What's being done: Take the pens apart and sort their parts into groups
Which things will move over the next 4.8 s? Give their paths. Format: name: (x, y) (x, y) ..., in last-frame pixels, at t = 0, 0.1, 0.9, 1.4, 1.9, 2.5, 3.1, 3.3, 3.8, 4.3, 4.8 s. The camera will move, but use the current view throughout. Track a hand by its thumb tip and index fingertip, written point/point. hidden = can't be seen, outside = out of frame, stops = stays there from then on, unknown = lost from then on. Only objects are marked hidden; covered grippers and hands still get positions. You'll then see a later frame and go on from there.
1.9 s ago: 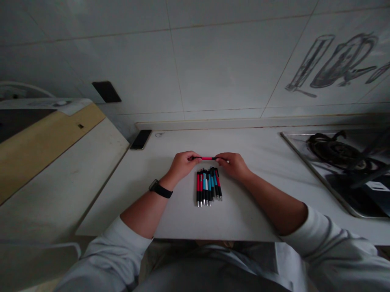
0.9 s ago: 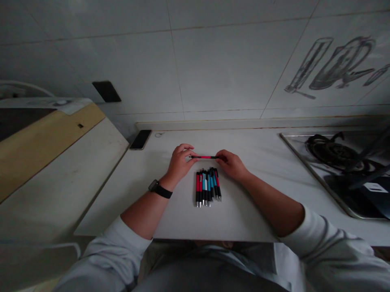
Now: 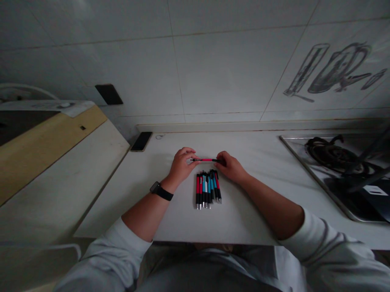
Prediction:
red pen barrel with black clip: (203, 160) (203, 160) (204, 161) (199, 155) (200, 162) (185, 151) (163, 156) (158, 167) (152, 173) stops
black pen grip section: (218, 161) (215, 160) (219, 162) (227, 157) (226, 161) (226, 161) (227, 160) (227, 161) (227, 161) (224, 158) (207, 162)
white ink refill: hidden hidden hidden (215, 156) (216, 159) (216, 160) (216, 160) (216, 160) (216, 160) (222, 149) (215, 156)
left hand: (200, 161)/(199, 160) (200, 161)/(199, 160) (202, 163)/(200, 162) (195, 157)/(195, 155) (199, 162)/(200, 161) (181, 151)/(177, 150) (164, 148)/(164, 147) (161, 157)/(161, 157) (160, 165)/(157, 166) (180, 156)/(178, 155) (207, 167)/(206, 162)
right hand: (216, 163)/(216, 160) (216, 162)/(216, 163) (215, 164)/(212, 162) (223, 159)/(221, 159) (223, 162)/(221, 162) (223, 162)/(221, 162) (223, 162)/(221, 162) (223, 162)/(221, 162) (223, 162)/(221, 162) (221, 153)/(222, 154) (212, 160)/(214, 161)

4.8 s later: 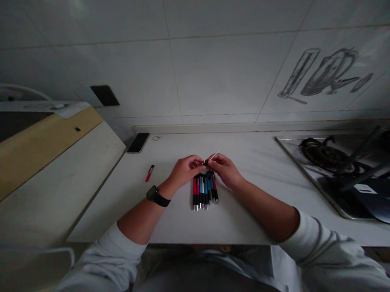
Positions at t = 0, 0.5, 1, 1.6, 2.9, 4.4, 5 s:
black pen grip section: (204, 163) (200, 164) (194, 165) (191, 165) (185, 159) (185, 159) (189, 159)
white ink refill: (212, 157) (215, 156) (215, 155) (223, 144) hidden (220, 147) (220, 147)
small dark pen spring: hidden hidden (207, 161) hidden hidden (203, 149) (203, 149)
left hand: (204, 168)/(203, 163) (203, 168)/(204, 165) (201, 166)/(201, 168) (197, 166)/(197, 166) (194, 157)/(194, 158) (193, 159)/(193, 159) (193, 161)/(193, 158)
right hand: (209, 161)/(211, 162) (213, 157)/(215, 159) (215, 155)/(216, 156) (221, 148)/(222, 144) (207, 147)/(206, 147) (236, 147)/(235, 146) (236, 146)/(236, 142)

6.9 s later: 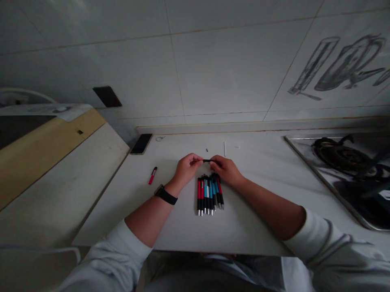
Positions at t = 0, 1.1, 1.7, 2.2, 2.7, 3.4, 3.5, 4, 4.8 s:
black pen grip section: (207, 161) (209, 162) (211, 164) (210, 163) (195, 153) (183, 149) stops
left hand: (202, 162)/(202, 161) (202, 162)/(202, 162) (167, 150)/(170, 149) (196, 163)/(200, 151) (195, 159)/(196, 150) (183, 154)/(183, 147) (184, 153)/(184, 145) (205, 154)/(199, 167) (212, 180)/(218, 171)
right hand: (210, 163)/(210, 166) (211, 165)/(210, 163) (211, 168)/(207, 165) (210, 165)/(209, 155) (209, 164)/(208, 155) (209, 166)/(206, 162) (209, 166)/(206, 162) (218, 166)/(215, 165) (220, 183)/(219, 179)

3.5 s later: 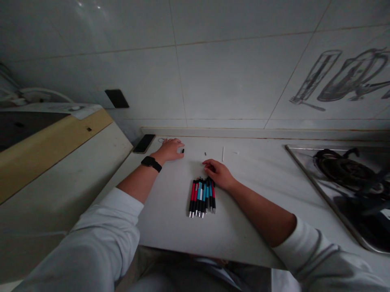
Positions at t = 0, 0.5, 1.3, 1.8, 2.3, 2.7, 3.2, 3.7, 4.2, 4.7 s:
red pen barrel with black clip: (213, 191) (213, 191) (214, 196) (221, 198) (209, 174) (205, 165) stops
black pen grip with white refill: hidden hidden (216, 210) (227, 212) (224, 186) (222, 168) (216, 168) (216, 167) (217, 170) (219, 168)
left hand: (183, 155)/(184, 147) (202, 157)/(195, 170) (207, 184)/(214, 174) (208, 181)/(213, 174) (206, 175)/(209, 173) (198, 166)/(200, 164) (197, 166)/(199, 166) stops
right hand: (206, 170)/(203, 165) (214, 170)/(211, 169) (215, 186)/(214, 183) (218, 185)/(216, 182) (211, 175)/(212, 169) (217, 168)/(215, 168) (218, 167)/(218, 174) (218, 167)/(214, 168) (215, 170)/(212, 172) (216, 169)/(213, 168)

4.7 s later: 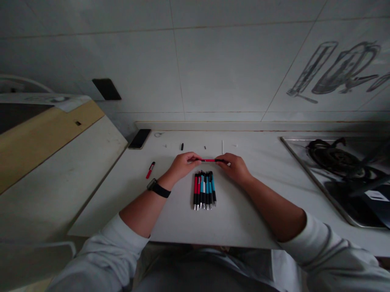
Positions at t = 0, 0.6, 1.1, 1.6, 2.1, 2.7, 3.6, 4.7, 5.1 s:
red pen barrel with black clip: (205, 160) (203, 158) (204, 159) (205, 160) (206, 162) (200, 159) (186, 153) (154, 171) (152, 171)
left hand: (201, 162)/(201, 161) (197, 158)/(199, 157) (198, 159)/(199, 158) (200, 160)/(201, 160) (201, 162)/(202, 161) (195, 156)/(195, 157) (181, 147)/(178, 147) (160, 164)/(159, 164) (157, 164)/(157, 164)

